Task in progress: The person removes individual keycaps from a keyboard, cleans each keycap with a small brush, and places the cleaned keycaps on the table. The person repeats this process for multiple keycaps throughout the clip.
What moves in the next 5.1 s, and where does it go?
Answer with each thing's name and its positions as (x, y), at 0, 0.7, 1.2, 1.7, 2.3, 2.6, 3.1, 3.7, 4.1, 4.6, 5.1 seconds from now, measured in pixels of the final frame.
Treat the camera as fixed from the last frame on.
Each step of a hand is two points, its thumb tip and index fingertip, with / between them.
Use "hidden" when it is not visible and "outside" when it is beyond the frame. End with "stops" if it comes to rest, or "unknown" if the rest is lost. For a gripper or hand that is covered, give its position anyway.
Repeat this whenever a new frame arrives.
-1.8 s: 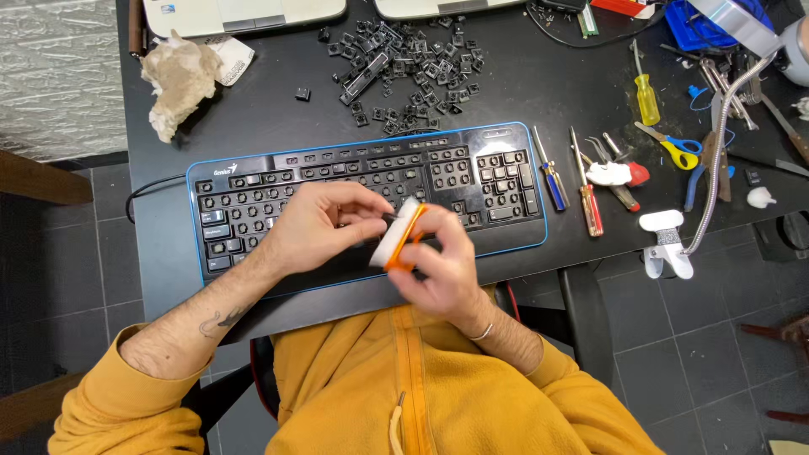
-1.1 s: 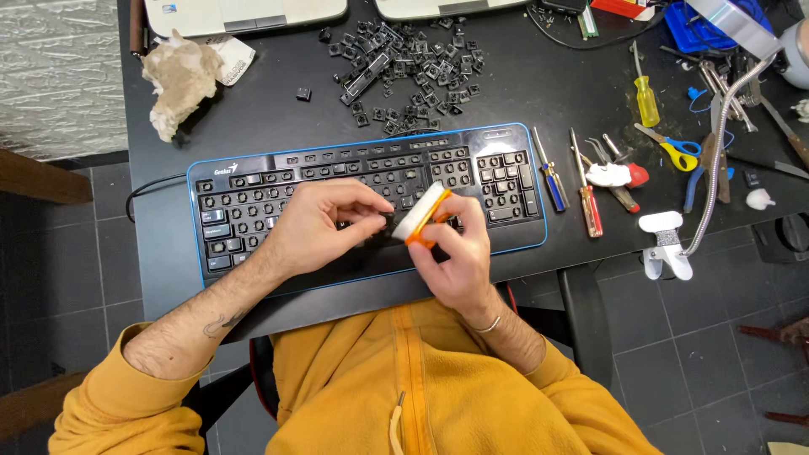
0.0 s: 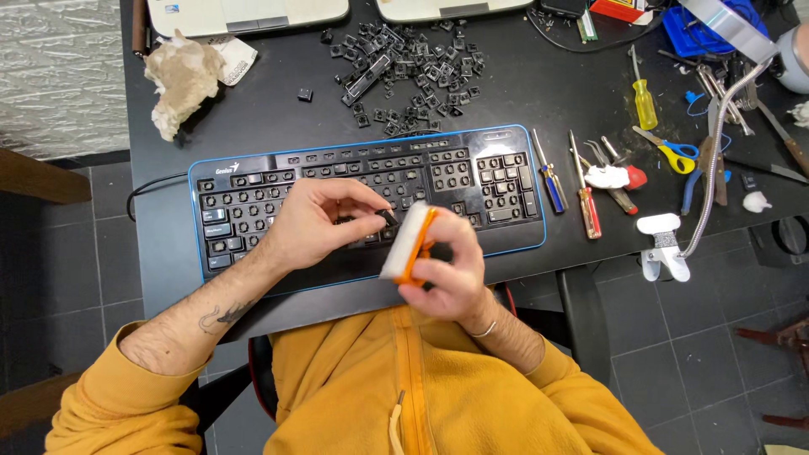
orange brush with white bristles: (411, 244) (454, 228) (459, 239) stops
small black keycap: (389, 219) (350, 196) (270, 238) (267, 257) stops
left hand: (383, 226)/(388, 206) (357, 202)/(358, 180) (267, 248)/(271, 230) (267, 265)/(274, 246) (263, 267)/(267, 250) (264, 268)/(269, 250) (267, 265)/(271, 249) (269, 263)/(272, 245) (271, 259)/(274, 245) (262, 255)/(239, 245) (263, 262)/(225, 253)
right hand: (401, 280)/(413, 273) (441, 256)/(454, 254) (443, 267)/(461, 263) stops

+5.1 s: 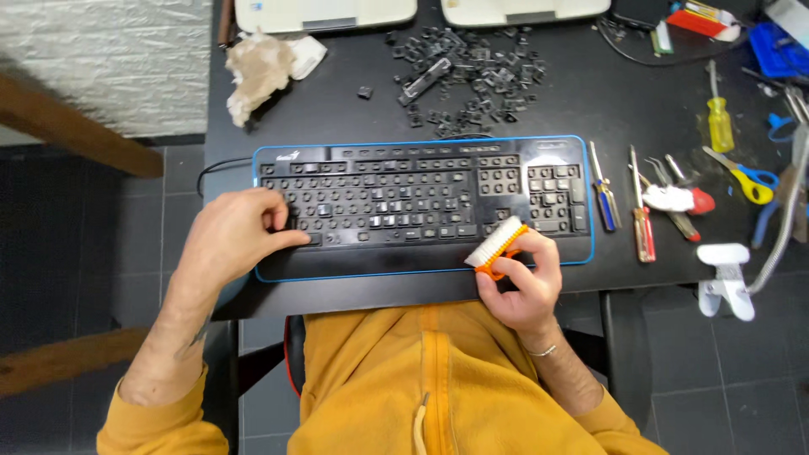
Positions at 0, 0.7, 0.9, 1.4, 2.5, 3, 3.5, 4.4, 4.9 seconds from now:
orange brush with white bristles: (498, 245) (500, 253) (501, 252) (503, 254) (507, 254) (506, 254) (501, 253) (456, 252) (442, 270)
small black keycap: hidden hidden hidden hidden hidden (469, 66) (463, 57) (436, 215) (441, 233)
left hand: (305, 246)/(273, 234) (296, 242)/(243, 207) (301, 241)/(252, 208) (343, 191)/(320, 168) (456, 83)/(451, 85) (462, 66)/(467, 72) (457, 48)/(464, 49) (429, 218)/(438, 201) (435, 236)/(441, 226)
right hand: (481, 269)/(496, 270) (489, 276)/(499, 280) (489, 275)/(498, 280) (489, 277)/(499, 280) (492, 276)/(504, 282) (492, 277)/(504, 281) (483, 279)/(495, 277) (445, 290)/(458, 281) (434, 310)/(446, 299)

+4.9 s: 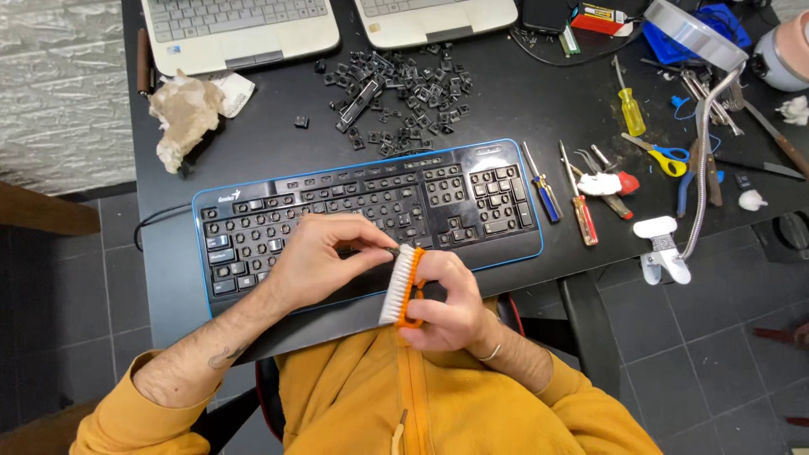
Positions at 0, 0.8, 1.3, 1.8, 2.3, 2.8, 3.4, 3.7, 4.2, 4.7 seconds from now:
orange brush with white bristles: (403, 286) (420, 267) (407, 280) (413, 265) (410, 263) (420, 246) (423, 245) (408, 260) (408, 267) (423, 267)
small black keycap: (396, 250) (395, 264) (395, 260) (394, 274) (391, 270) (389, 267) (386, 244) (383, 238) (392, 244) (399, 266)
left hand: (390, 253)/(394, 243) (394, 267)/(396, 260) (395, 265)/(397, 258) (395, 273)/(395, 267) (393, 270)/(395, 262) (388, 271)/(393, 264) (381, 251)/(387, 234) (376, 244)/(381, 228) (385, 253)/(388, 239) (395, 271)/(396, 264)
right hand: (400, 326)/(412, 313) (406, 303)/(421, 297) (397, 309)/(413, 306) (400, 306)/(414, 300) (396, 307)/(410, 301) (400, 285)/(416, 282) (407, 279)/(423, 273) (399, 296)/(412, 288) (400, 312)/(412, 298) (413, 302)/(427, 296)

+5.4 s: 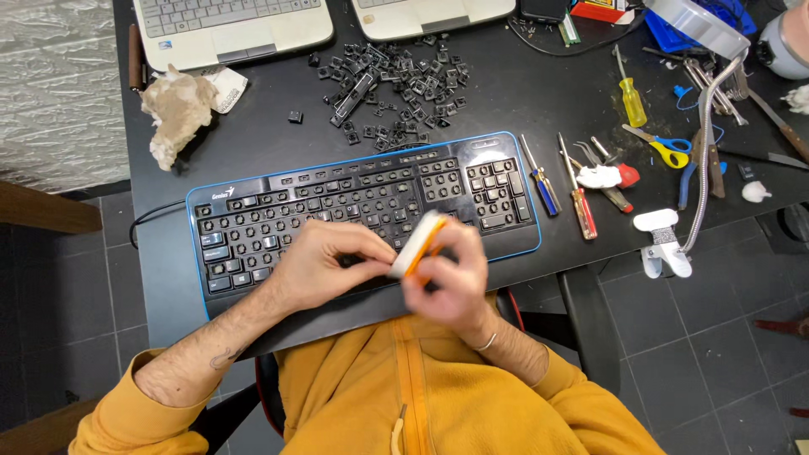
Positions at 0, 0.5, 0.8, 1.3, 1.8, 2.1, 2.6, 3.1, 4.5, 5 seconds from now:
orange brush with white bristles: (421, 245) (412, 251) (406, 266) (408, 274) (410, 280) (416, 275) (409, 275) (405, 280) (400, 273) (413, 245)
small black keycap: (393, 265) (391, 256) (391, 260) (388, 254) (391, 261) (392, 263) (390, 263) (388, 262) (388, 248) (386, 267)
left hand: (392, 265)/(395, 258) (388, 259)/(396, 243) (388, 263)/(394, 245) (385, 255)/(389, 246) (392, 267)/(391, 265) (390, 267)/(389, 265) (387, 267)/(396, 258) (391, 270)/(394, 263) (384, 250)/(390, 241) (387, 263)/(391, 260)
right hand: (403, 276)/(421, 282) (396, 283)/(415, 287) (394, 291)/(412, 292) (400, 313)/(415, 305) (398, 312)/(415, 306) (404, 309)/(422, 301) (402, 316)/(417, 306) (394, 312)/(412, 307) (392, 310)/(408, 300) (397, 282)/(415, 280)

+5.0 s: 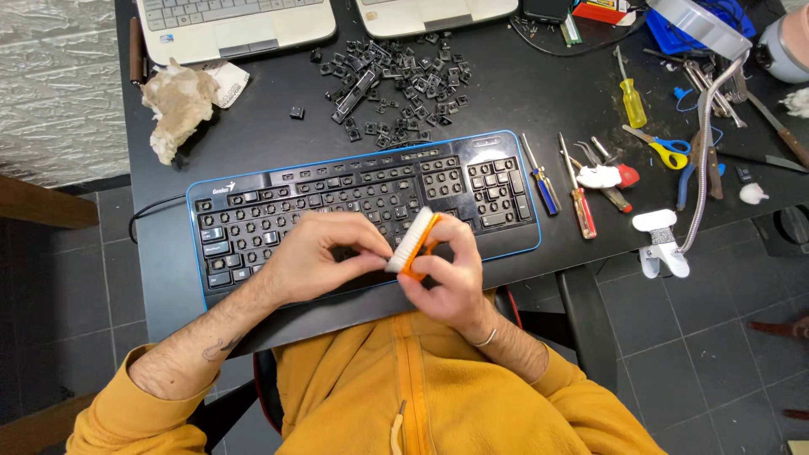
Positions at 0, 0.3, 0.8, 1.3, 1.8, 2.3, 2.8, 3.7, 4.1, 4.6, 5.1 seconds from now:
orange brush with white bristles: (415, 241) (406, 261) (404, 263) (403, 258) (413, 251) (406, 254) (463, 219) (462, 232) stops
small black keycap: (388, 263) (383, 243) (385, 237) (389, 255) (390, 256) (388, 257) (354, 208) (372, 199) stops
left hand: (389, 259)/(393, 256) (383, 247)/(385, 238) (378, 238)/(385, 227) (386, 257)/(390, 247) (386, 260)/(388, 251) (384, 256)/(388, 246) (349, 214)/(356, 194) (374, 208)/(377, 194) (369, 211)/(371, 196) (365, 212)/(367, 197) (370, 213)/(373, 199)
right hand: (398, 279)/(416, 277) (397, 293)/(414, 291) (396, 298)/(413, 293) (388, 294)/(406, 288) (397, 285)/(416, 284) (389, 283)/(408, 284) (448, 239)/(462, 242) (443, 252)/(457, 253) stops

